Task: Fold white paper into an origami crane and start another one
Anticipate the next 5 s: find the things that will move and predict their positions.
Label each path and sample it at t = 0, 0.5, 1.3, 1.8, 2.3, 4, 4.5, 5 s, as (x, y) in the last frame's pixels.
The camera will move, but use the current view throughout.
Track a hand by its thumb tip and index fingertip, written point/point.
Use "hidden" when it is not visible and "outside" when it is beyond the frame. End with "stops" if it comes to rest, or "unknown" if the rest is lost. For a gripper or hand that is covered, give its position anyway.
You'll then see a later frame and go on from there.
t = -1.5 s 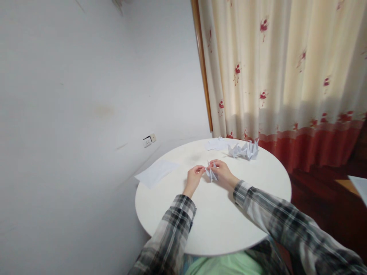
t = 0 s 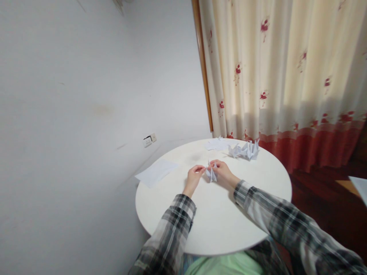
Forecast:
white origami paper crane: (211, 173) (211, 173) (212, 174) (212, 174) (212, 174) (205, 170) (204, 167) (204, 167)

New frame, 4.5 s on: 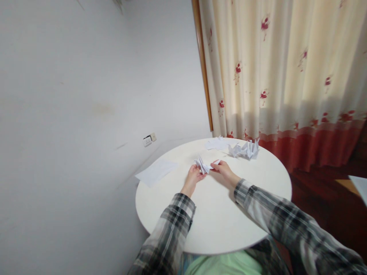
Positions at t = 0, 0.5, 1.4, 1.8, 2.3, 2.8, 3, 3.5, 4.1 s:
right hand: (211, 164)/(213, 165) (211, 164)/(213, 163) (210, 169)/(207, 167) stops

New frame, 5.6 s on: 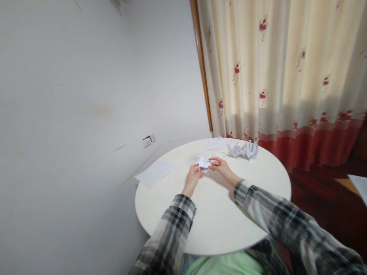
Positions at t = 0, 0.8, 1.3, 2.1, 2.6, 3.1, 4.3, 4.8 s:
right hand: (209, 168)/(209, 160) (211, 167)/(206, 167) (208, 170)/(204, 171) (212, 167)/(206, 170) (214, 161)/(211, 161) (210, 163)/(211, 172) (208, 167)/(210, 169) (208, 172)/(208, 172)

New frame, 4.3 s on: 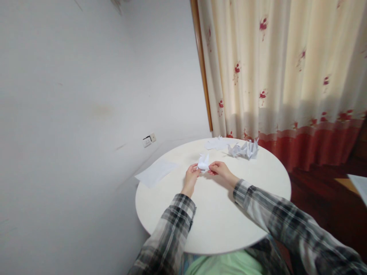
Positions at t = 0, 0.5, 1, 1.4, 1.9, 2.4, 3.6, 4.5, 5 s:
right hand: (208, 167)/(210, 169) (208, 172)/(208, 172) (210, 169)/(211, 167) (211, 166)/(211, 165) (211, 168)/(209, 167) (210, 170)/(208, 172) (204, 176)/(204, 178) (212, 165)/(208, 164) (217, 164)/(211, 158)

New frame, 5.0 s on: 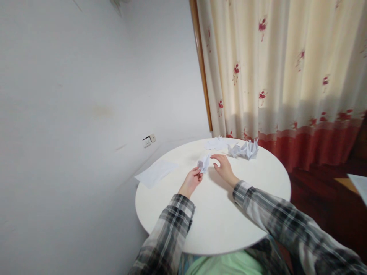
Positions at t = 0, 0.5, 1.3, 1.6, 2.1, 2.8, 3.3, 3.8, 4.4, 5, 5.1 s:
right hand: (216, 164)/(211, 158) (215, 164)/(211, 157) (215, 162)/(211, 159) (214, 162)/(212, 159) (213, 163)/(211, 164) (212, 170)/(213, 169) (211, 165)/(211, 170) (213, 164)/(209, 163) (213, 167)/(209, 166) (211, 167)/(206, 164) (211, 166)/(206, 164)

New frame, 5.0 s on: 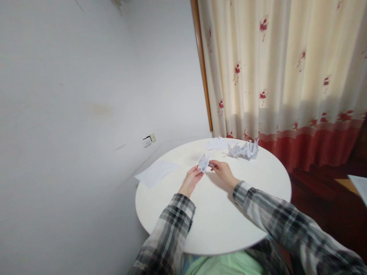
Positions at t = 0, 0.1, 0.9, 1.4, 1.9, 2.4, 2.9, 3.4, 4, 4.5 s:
right hand: (211, 167)/(206, 164) (211, 166)/(206, 164) (212, 166)/(207, 163) (215, 165)/(208, 163) (213, 165)/(208, 164) (210, 168)/(209, 168) (209, 171)/(209, 171) (210, 167)/(211, 168) stops

